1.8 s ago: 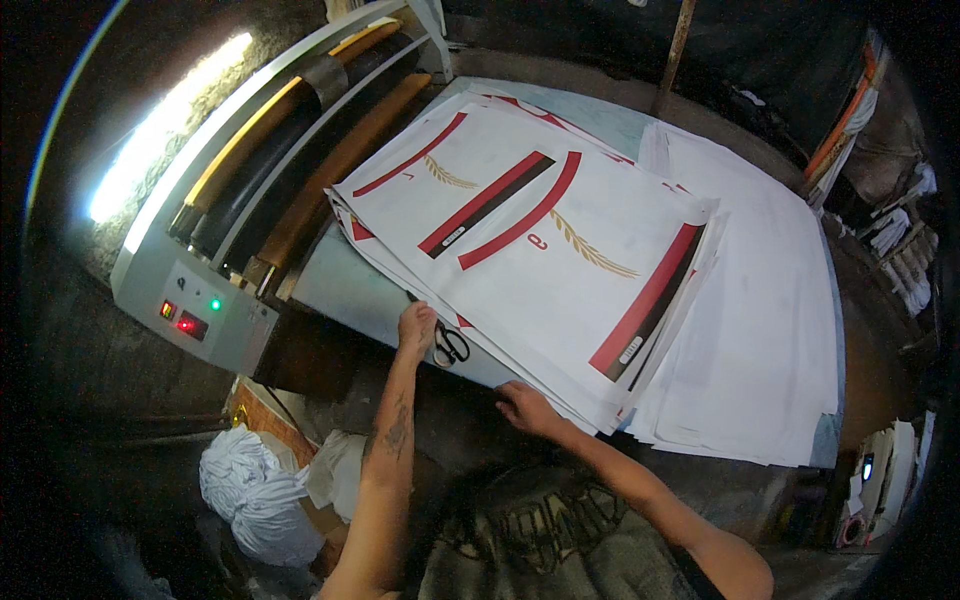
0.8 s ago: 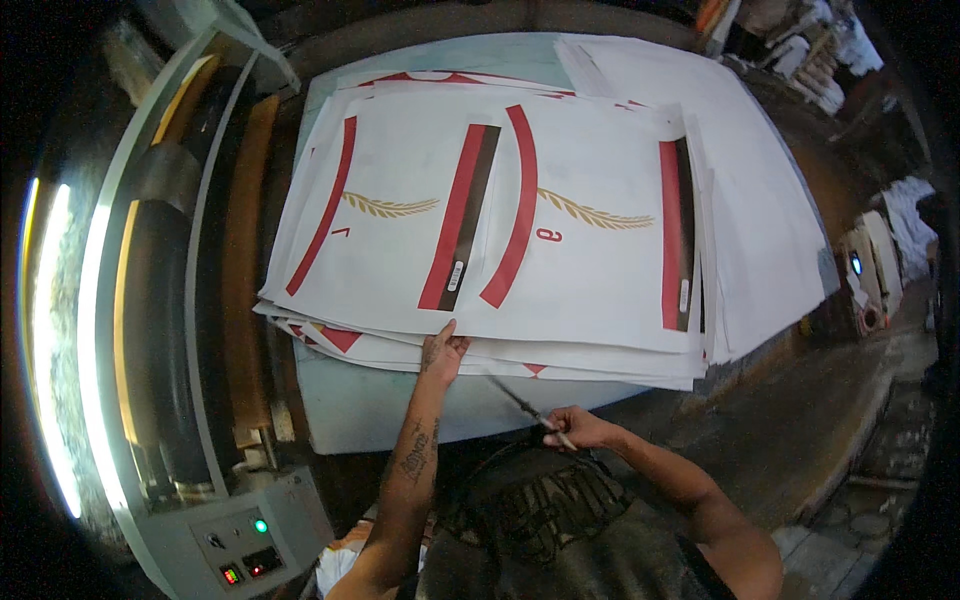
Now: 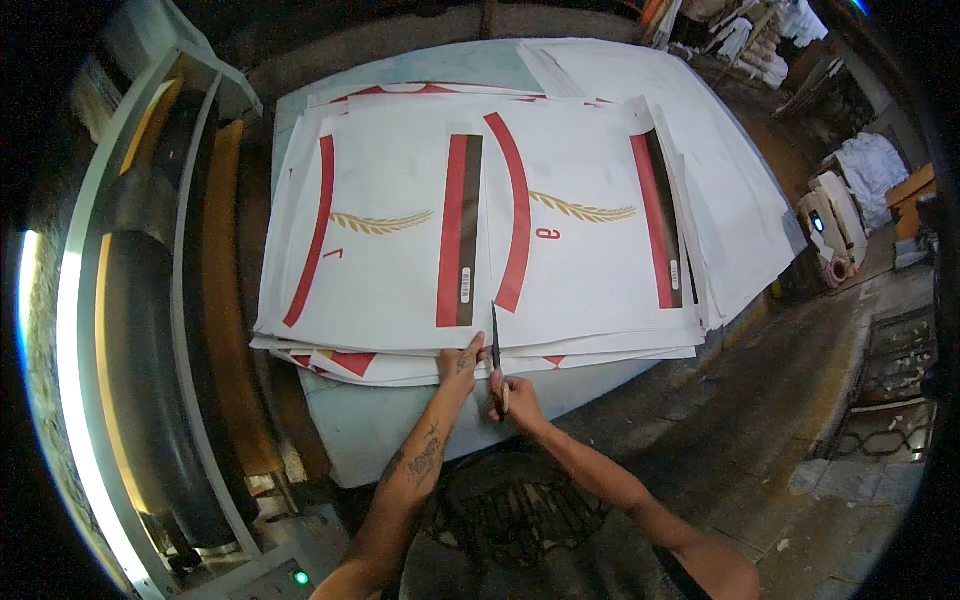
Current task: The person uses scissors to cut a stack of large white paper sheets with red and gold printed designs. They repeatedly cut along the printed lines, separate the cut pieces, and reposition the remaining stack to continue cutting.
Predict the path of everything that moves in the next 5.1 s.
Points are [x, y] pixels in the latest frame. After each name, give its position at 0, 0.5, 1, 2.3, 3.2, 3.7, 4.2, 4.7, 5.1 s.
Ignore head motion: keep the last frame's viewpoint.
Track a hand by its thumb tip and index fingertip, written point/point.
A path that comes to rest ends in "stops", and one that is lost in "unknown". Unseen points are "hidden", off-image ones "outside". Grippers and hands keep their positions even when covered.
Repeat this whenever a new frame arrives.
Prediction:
black-handled scissors: [498, 364] [492, 274] [487, 167] [571, 238] [494, 391] [494, 282] [491, 177] [490, 141] [539, 403]
printed paper panel marked 6: [582, 225] [579, 221] [578, 214] [615, 229] stops
printed paper panel marked 7: [382, 228] [388, 212] [394, 199] [389, 213] [381, 231] [381, 220] [382, 213] [382, 215] [388, 221]
left hand: [481, 336]/[473, 333] [476, 341]/[464, 338] [472, 362]/[466, 364] [473, 356]/[465, 352] [465, 343]/[454, 336] [466, 347]/[454, 338] [461, 361]/[454, 360] [468, 373]/[457, 363] [487, 331]/[474, 296]
right hand: [494, 368]/[496, 395] [485, 273]/[484, 308] [482, 164]/[484, 194] [571, 276]/[592, 263] [485, 391]/[484, 415] [486, 282]/[482, 313] [483, 180]/[483, 209] [483, 165]/[493, 188] [547, 423]/[548, 402]

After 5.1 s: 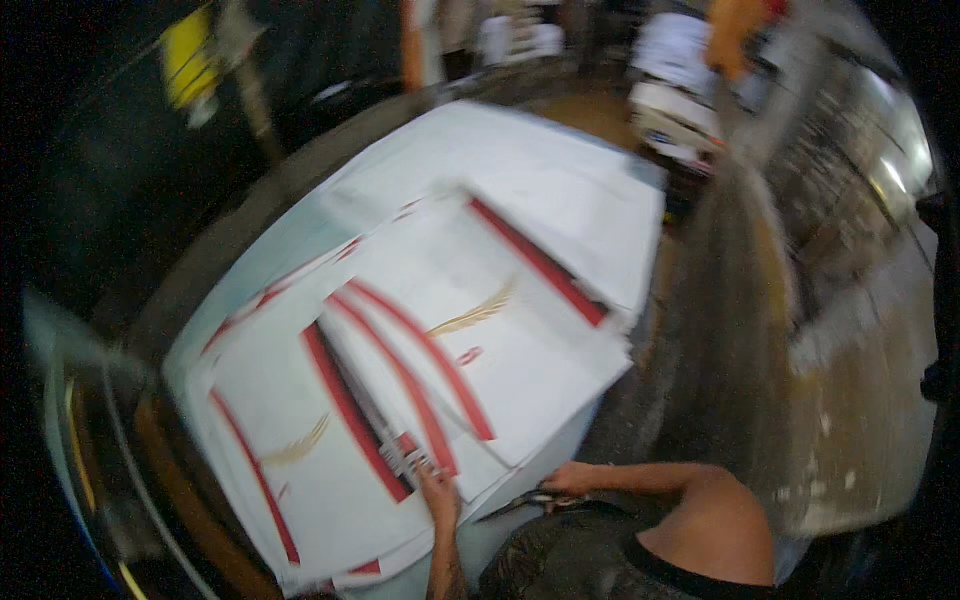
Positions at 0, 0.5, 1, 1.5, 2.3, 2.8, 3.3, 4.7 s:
black-handled scissors: [528, 499] [509, 505] stops
printed paper panel marked 6: [483, 318] [489, 323] [459, 341] [464, 343] [541, 238] [570, 247] [597, 225] [561, 226]
left hand: [446, 475]/[415, 456] [433, 471]/[424, 453] [443, 459]/[427, 458] [437, 460]/[435, 465] [578, 346]/[572, 331] [593, 287]/[573, 294] [585, 258]/[562, 256] [535, 275]/[520, 283]
right hand: [548, 506]/[537, 490] [480, 451]/[479, 422] [461, 472]/[443, 437] [516, 485]/[484, 458] [645, 185]/[643, 180] [657, 251]/[662, 253] [681, 224]/[692, 221] [639, 222]/[638, 219]

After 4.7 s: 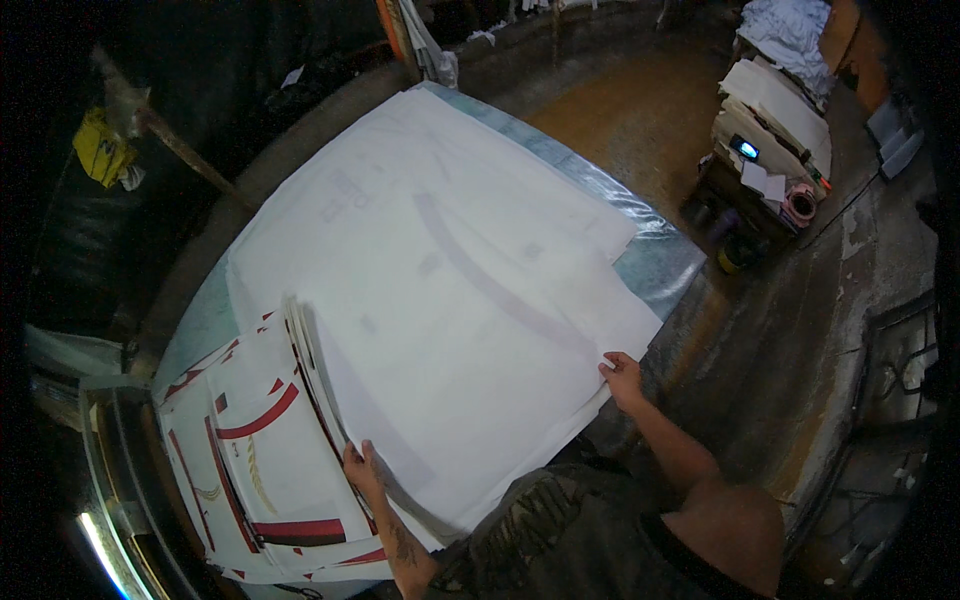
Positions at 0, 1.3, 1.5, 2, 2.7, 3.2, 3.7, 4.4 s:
printed paper panel marked 6: [450, 360] [457, 379] [448, 358] [448, 358] [448, 358] [448, 358] [448, 358] hidden
printed paper panel marked 7: [206, 487] [206, 487] [206, 487] [206, 487] [214, 482] [238, 481] [217, 378] [474, 350]
left hand: [367, 443]/[354, 443] [381, 452]/[361, 453] [387, 455]/[379, 459] [299, 554]/[284, 556] [240, 511]/[233, 505] [179, 462]/[163, 436] [90, 477]/[68, 426] [432, 460]/[394, 440]
right hand: [599, 366]/[604, 356] [512, 357]/[516, 327] [503, 366]/[502, 336] [406, 459]/[398, 446] [362, 562]/[364, 551] [314, 534]/[315, 548] [387, 403]/[357, 407] [602, 339]/[596, 336]

